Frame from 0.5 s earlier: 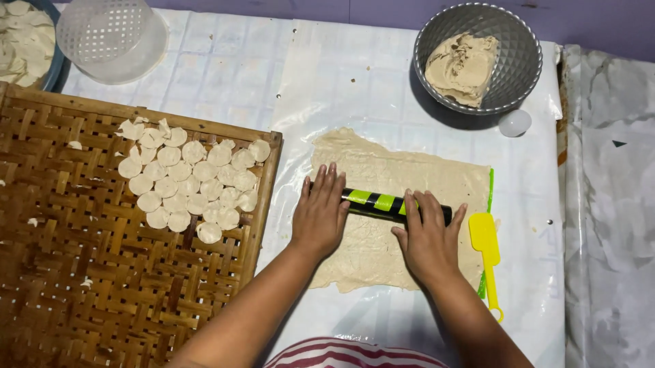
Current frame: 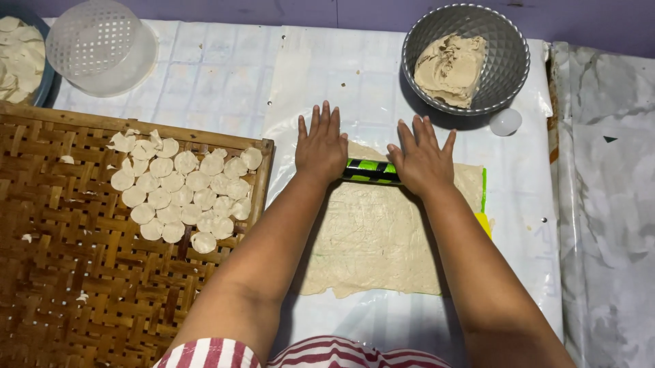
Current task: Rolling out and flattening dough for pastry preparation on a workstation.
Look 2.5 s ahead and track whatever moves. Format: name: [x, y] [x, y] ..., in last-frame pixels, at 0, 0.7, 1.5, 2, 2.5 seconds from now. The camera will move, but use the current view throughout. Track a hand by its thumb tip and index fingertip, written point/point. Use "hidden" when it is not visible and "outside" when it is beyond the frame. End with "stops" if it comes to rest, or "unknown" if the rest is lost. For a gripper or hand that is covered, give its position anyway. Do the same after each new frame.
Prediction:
green and black striped rolling pin: [372, 172] [369, 143] [361, 217] [358, 238] [358, 232]
left hand: [344, 133]/[335, 107] [290, 109]/[279, 81] [328, 192]/[324, 163] [324, 230]/[319, 200] [321, 216]/[318, 196]
right hand: [391, 146]/[403, 122] [391, 174]/[400, 153] [388, 203]/[397, 180] [382, 244]/[402, 210] [390, 225]/[404, 198]

